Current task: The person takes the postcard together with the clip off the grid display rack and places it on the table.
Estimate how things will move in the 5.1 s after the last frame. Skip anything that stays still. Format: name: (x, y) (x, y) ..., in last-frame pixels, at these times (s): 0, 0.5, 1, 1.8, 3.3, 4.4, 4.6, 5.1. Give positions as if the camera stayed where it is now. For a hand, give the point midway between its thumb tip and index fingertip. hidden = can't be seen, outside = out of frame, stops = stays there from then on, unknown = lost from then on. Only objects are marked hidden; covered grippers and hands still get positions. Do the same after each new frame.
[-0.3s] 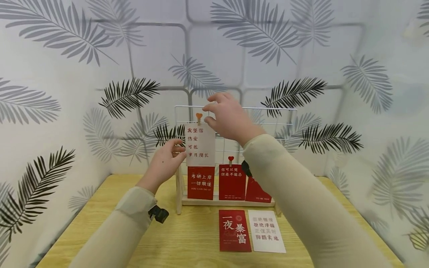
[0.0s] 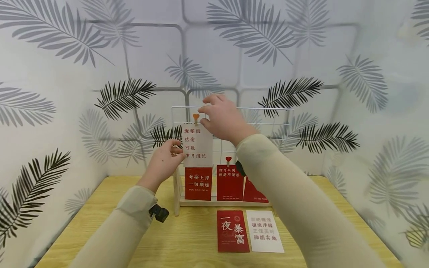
white postcard with red lettering (我坚信热爱可抵岁月漫长): (197, 145) (197, 145) (197, 146) (196, 146) (194, 150) (193, 167) (195, 172) (195, 180)
orange heart clip: (196, 118) (196, 118) (196, 118) (196, 119) (201, 122) (228, 141) (232, 145) (243, 160)
left hand: (188, 146) (188, 146) (188, 145) (187, 145) (185, 150) (185, 165) (185, 170) (185, 178)
right hand: (202, 117) (199, 118) (198, 117) (198, 118) (205, 120) (229, 139) (234, 143) (244, 157)

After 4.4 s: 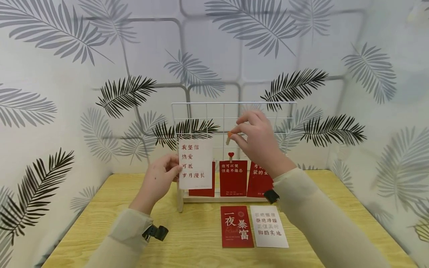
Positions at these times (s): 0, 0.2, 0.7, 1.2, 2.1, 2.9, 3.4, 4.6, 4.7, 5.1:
white postcard with red lettering (我坚信热爱可抵岁月漫长): (195, 164) (198, 169) (199, 177) (191, 192) (194, 208) (195, 214) (197, 217) (194, 219) (196, 220) (200, 221)
orange heart clip: (229, 137) (234, 141) (245, 156) (254, 172) (287, 191) (303, 209) (309, 217) stops
left hand: (186, 163) (187, 167) (187, 175) (187, 186) (191, 202) (190, 209) (192, 213) (190, 214) (189, 214) (191, 211)
right hand: (230, 135) (235, 139) (246, 153) (255, 167) (284, 184) (298, 200) (303, 206) (303, 206) (303, 204) (300, 196)

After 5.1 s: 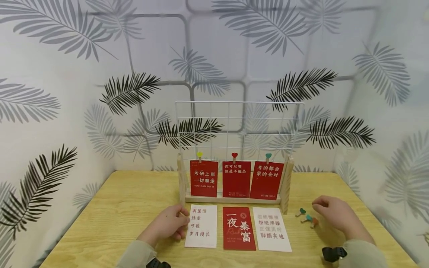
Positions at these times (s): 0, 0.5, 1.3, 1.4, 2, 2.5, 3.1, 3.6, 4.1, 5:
left hand: (193, 211) (199, 209) (211, 199) (214, 198) (225, 193) (239, 189) (251, 183) (252, 182) stops
right hand: (305, 199) (297, 193) (284, 173) (283, 170) (275, 158) (268, 155) (267, 154) stops

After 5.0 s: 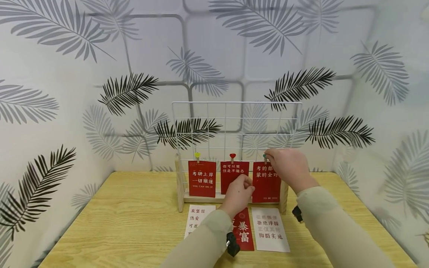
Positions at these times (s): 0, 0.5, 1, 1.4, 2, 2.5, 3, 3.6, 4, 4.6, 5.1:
red postcard with white lettering (考的都会 蒙的全对): (266, 182) (267, 184) (266, 186) (263, 189) (253, 191) (239, 193) (221, 194) (196, 194) (183, 199) (168, 212) (165, 217)
teal heart clip: (266, 158) (266, 158) (268, 156) (269, 156) (277, 158) (286, 168) (297, 177) (308, 186) (313, 194) (320, 207) (322, 217)
left hand: (252, 181) (251, 181) (251, 181) (247, 183) (237, 186) (224, 188) (207, 190) (185, 192) (173, 195) (161, 206) (158, 211)
right hand: (262, 154) (264, 154) (266, 153) (267, 154) (276, 156) (284, 166) (293, 174) (303, 182) (306, 190) (312, 202) (316, 211)

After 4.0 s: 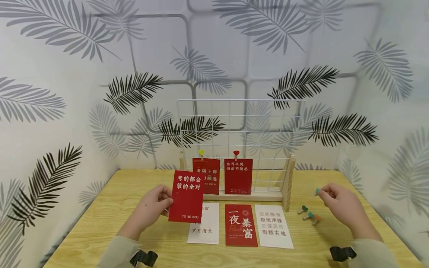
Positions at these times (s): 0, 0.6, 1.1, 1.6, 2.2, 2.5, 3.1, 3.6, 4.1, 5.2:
red postcard with white lettering (考的都会 蒙的全对): (187, 197) (172, 208) (170, 212) (164, 216) (163, 217) (162, 218) stops
teal heart clip: (316, 192) (323, 205) (325, 215) (325, 219) (325, 220) stops
left hand: (178, 193) (166, 203) (163, 208) (158, 213) (157, 212) (156, 212) (156, 210) (162, 205) (169, 200) (196, 190)
right hand: (309, 187) (315, 199) (319, 209) (320, 212) (319, 213) (320, 214) (317, 209) (313, 201) (306, 196) (276, 178)

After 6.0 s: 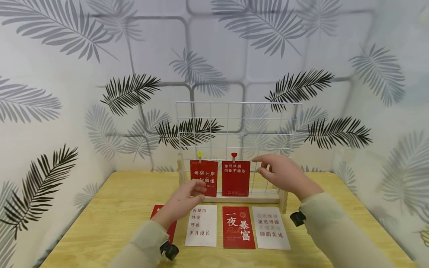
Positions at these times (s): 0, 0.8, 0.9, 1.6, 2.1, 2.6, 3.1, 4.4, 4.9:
red postcard with small white lettering (你可以哭 但是不能怂): (236, 179) (236, 179) (236, 179) (236, 180) (235, 181) (234, 182) (233, 183) (228, 183) (224, 186)
red heart clip: (234, 156) (234, 156) (234, 156) (234, 156) (234, 156) (234, 157) (233, 157) (240, 157) (246, 160)
left hand: (208, 186) (222, 179) (222, 179) (225, 175) (224, 174) (223, 175) (223, 175) (218, 177) (214, 179)
right hand: (252, 163) (236, 155) (235, 154) (233, 155) (233, 154) (234, 153) (233, 152) (239, 154) (245, 157)

